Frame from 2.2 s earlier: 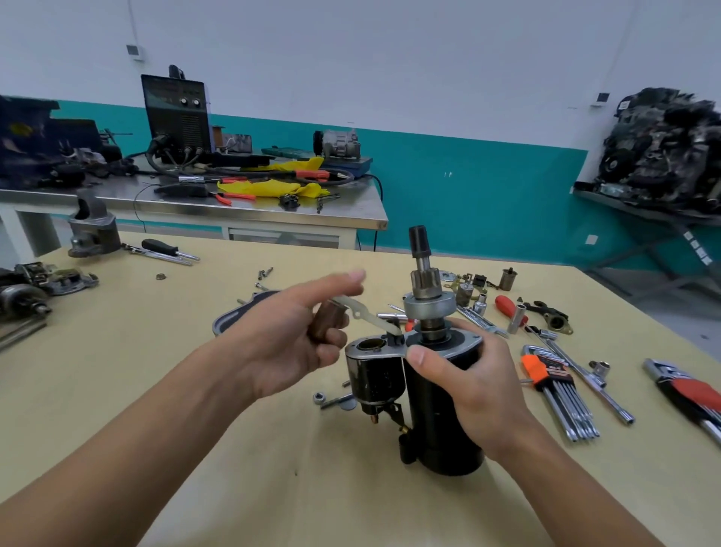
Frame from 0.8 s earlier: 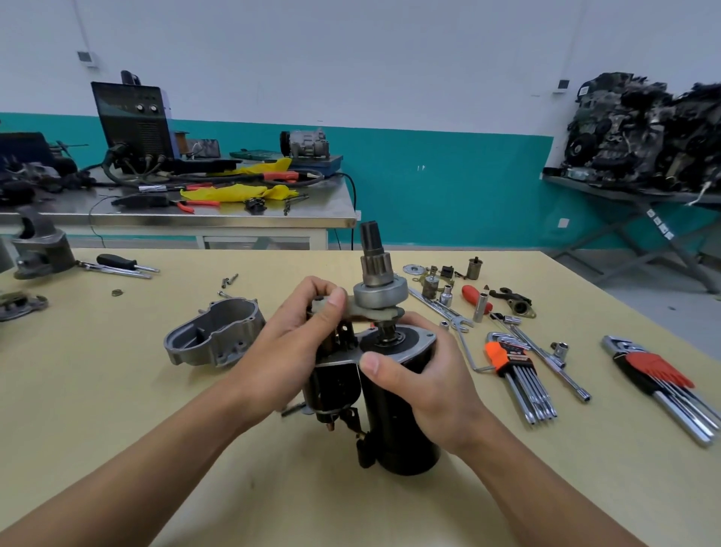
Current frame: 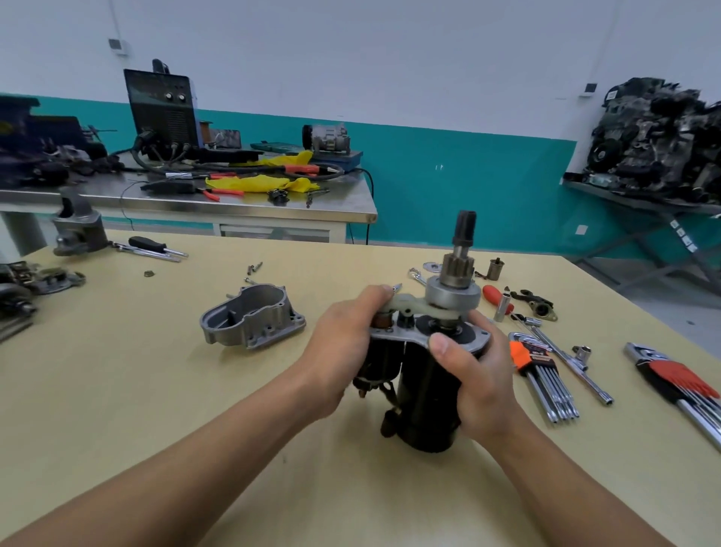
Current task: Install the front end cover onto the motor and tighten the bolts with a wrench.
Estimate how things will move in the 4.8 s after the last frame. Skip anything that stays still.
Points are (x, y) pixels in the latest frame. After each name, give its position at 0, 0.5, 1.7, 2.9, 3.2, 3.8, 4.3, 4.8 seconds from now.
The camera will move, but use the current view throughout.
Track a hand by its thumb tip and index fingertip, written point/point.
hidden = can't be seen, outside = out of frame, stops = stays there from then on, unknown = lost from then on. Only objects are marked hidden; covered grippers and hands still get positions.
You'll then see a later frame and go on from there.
black starter motor: (428, 378) (469, 343) (452, 358) (450, 367) (446, 369) (444, 360) (435, 363) (446, 369)
beige plastic fork lever: (410, 305) (458, 274) (443, 289) (424, 295) (420, 298) (425, 287) (407, 291) (418, 293)
small metal pin: hidden (370, 375) (440, 288) (448, 309) hidden hidden hidden hidden
left hand: (394, 286)/(415, 319) (377, 253)/(382, 287) (433, 280)/(436, 277) (439, 311)/(442, 277) (420, 309)/(429, 288) (447, 302)/(443, 258) (417, 299)/(416, 297) (438, 302)/(433, 295)
right hand: (428, 330)/(420, 301) (477, 305)/(469, 284) (451, 312)/(447, 291) (438, 319)/(437, 287) (435, 325)/(432, 291) (460, 300)/(438, 287) (444, 306)/(424, 286) (457, 301)/(438, 290)

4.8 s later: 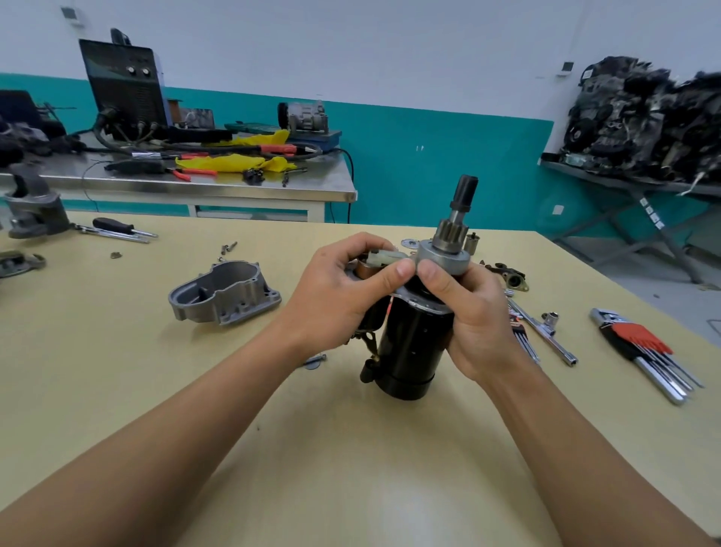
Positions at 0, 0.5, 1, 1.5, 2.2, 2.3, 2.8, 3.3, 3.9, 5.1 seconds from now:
left hand: (406, 266)/(403, 261) (398, 275)/(403, 263) (403, 278)/(399, 267) (407, 271)/(406, 266) (399, 289)/(411, 262) (401, 290)/(412, 255) (399, 287)/(406, 248) (399, 287)/(405, 255) (389, 271)/(395, 241) (392, 259)/(401, 247)
right hand: (422, 261)/(406, 254) (419, 261)/(402, 256) (413, 271)/(401, 257) (428, 261)/(408, 255) (418, 269)/(420, 239) (420, 267)/(422, 237) (420, 280)/(420, 239) (419, 262)/(432, 220) (416, 254)/(428, 207) (424, 254)/(423, 224)

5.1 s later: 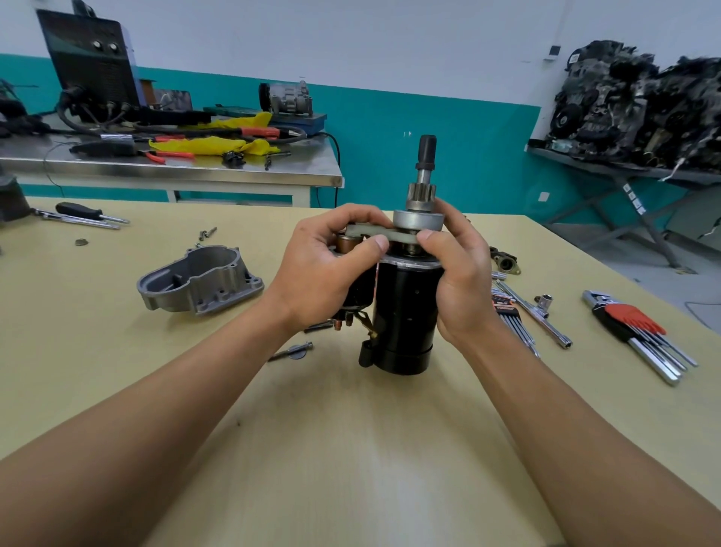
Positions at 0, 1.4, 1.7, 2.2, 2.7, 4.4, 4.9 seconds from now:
black starter motor: (404, 301) (410, 306) (413, 307) (412, 308) (413, 316) (421, 314) (448, 309)
beige plastic fork lever: (380, 233) (384, 236) (387, 236) (389, 237) (385, 246) (398, 259) (475, 257)
left hand: (381, 238)/(391, 225) (391, 240)/(396, 221) (395, 239)/(398, 222) (391, 243)/(404, 220) (397, 258)/(402, 228) (430, 276)/(409, 259) (470, 331)/(466, 274)
right hand: (416, 232)/(414, 201) (414, 225)/(413, 210) (412, 247)/(417, 210) (418, 238)/(419, 202) (408, 249)/(412, 211) (422, 254)/(420, 221) (470, 225)/(427, 239)

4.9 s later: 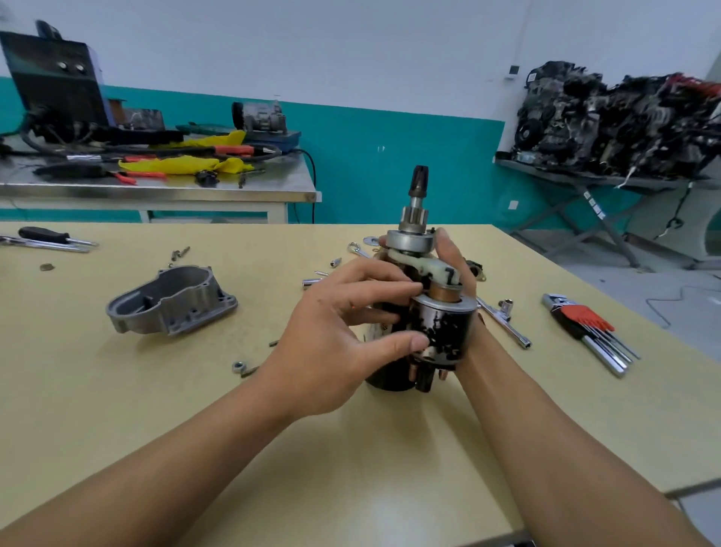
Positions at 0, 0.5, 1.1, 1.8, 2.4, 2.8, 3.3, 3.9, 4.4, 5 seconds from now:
black starter motor: (408, 318) (404, 315) (325, 325) (342, 302) (348, 310) (328, 329) (326, 343) (333, 334) (317, 313) (197, 276)
beige plastic fork lever: (430, 268) (420, 272) (293, 271) (299, 255) (301, 264) (271, 294) (264, 294) hidden hidden hidden
gray aluminum front end cover: (170, 301) (170, 301) (170, 301) (173, 301) (152, 216) (203, 153) (289, 231) (311, 252) (320, 236) (172, 210)
left hand: (426, 337)/(422, 285) (445, 338)/(411, 262) (296, 317)/(308, 259) (182, 333)/(124, 275) (143, 193)/(158, 172) (203, 180)/(238, 104) (244, 248)/(261, 242) (280, 243)/(278, 216) (297, 252)/(288, 221) (143, 218)/(151, 220)
right hand: (426, 238)/(388, 253) (410, 236)/(377, 255) (322, 276)/(315, 251) (323, 330)/(332, 278) (329, 340)/(335, 286) (318, 359)/(312, 294) (313, 368)/(308, 311) (304, 359)/(305, 311) (294, 331)/(291, 288) (173, 283)/(180, 247)

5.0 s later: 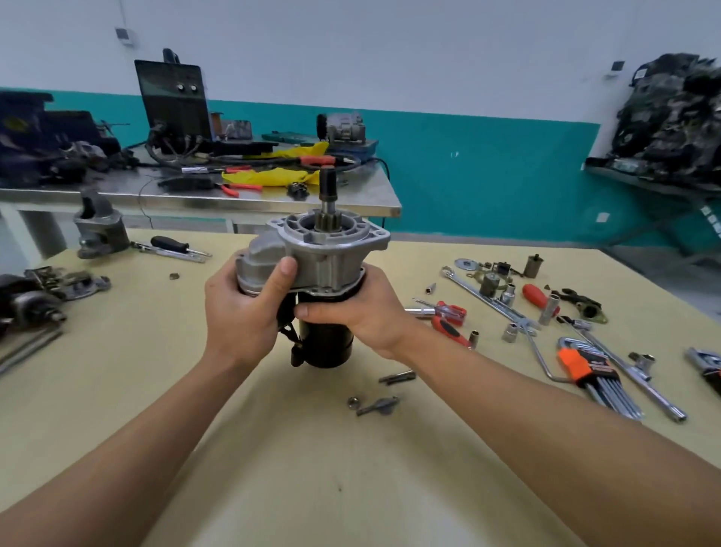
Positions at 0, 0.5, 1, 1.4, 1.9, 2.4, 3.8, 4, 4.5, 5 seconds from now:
black starter motor: (323, 310) (335, 314) (338, 315) (340, 319) (336, 319) (333, 321) (333, 321) (332, 320) (316, 320) (324, 335)
gray aluminum front end cover: (315, 250) (323, 260) (337, 259) (341, 260) (331, 262) (312, 269) (313, 267) (322, 263) (308, 262) (319, 273)
long steel bolt: (395, 376) (398, 374) (410, 362) (358, 222) (336, 240) (326, 255) hidden hidden hidden hidden
long silver bolt: (377, 406) (377, 406) (377, 406) (377, 406) (377, 406) (377, 406) (377, 406) (377, 406) (377, 406) (388, 369)
left hand: (288, 257)/(287, 254) (312, 276)/(287, 241) (298, 258)/(310, 251) (310, 263)/(317, 246) (299, 265)/(307, 246) (296, 267)/(302, 253) (299, 274)/(296, 258) (292, 268)/(298, 263) (267, 258)/(285, 254) (271, 260)/(302, 258)
right hand: (300, 315)/(305, 277) (420, 372)/(398, 362) (422, 351)/(423, 355) (375, 201)/(361, 199) (335, 214)/(324, 212) (331, 244)/(318, 244) (338, 279)/(323, 257) (375, 198)/(365, 188) (396, 384)/(379, 370) (398, 363)/(397, 366)

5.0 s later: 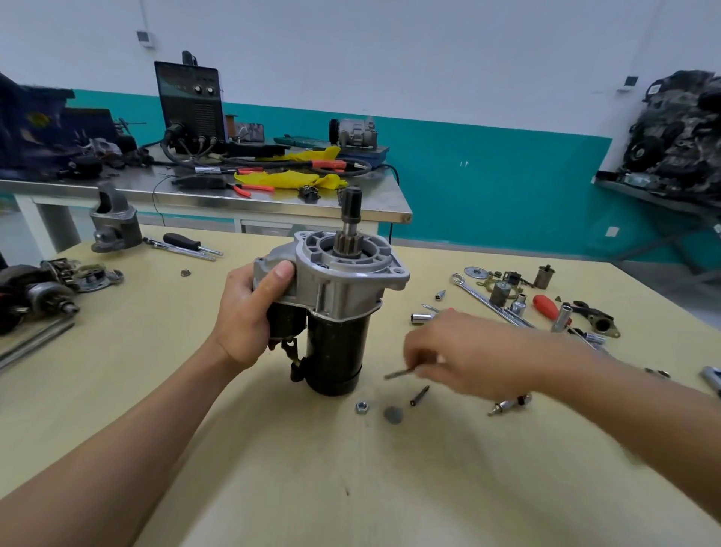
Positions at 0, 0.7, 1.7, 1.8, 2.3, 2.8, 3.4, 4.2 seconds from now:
black starter motor: (336, 336) (338, 344) (269, 333) (253, 332) (232, 325) (280, 340) (307, 362) (303, 361)
gray aluminum front end cover: (333, 274) (337, 281) (258, 269) (239, 268) (217, 263) (270, 277) (316, 299) (313, 295)
long silver bolt: (399, 373) (392, 258) hidden hidden hidden (311, 266) (365, 297) (360, 286)
left hand: (287, 259)/(316, 258) (297, 252)/(328, 251) (195, 228)/(250, 239) (167, 236)/(238, 237) (170, 226)/(223, 233) (224, 236)/(279, 249) (264, 244)/(306, 290) (254, 247)/(299, 281)
right hand: (409, 367)/(407, 371) (365, 231)/(375, 245) (345, 200)/(350, 234) (327, 238)/(334, 257) (276, 303)/(273, 289) (326, 200)/(321, 209) (325, 238)/(313, 247) (371, 170)/(349, 211)

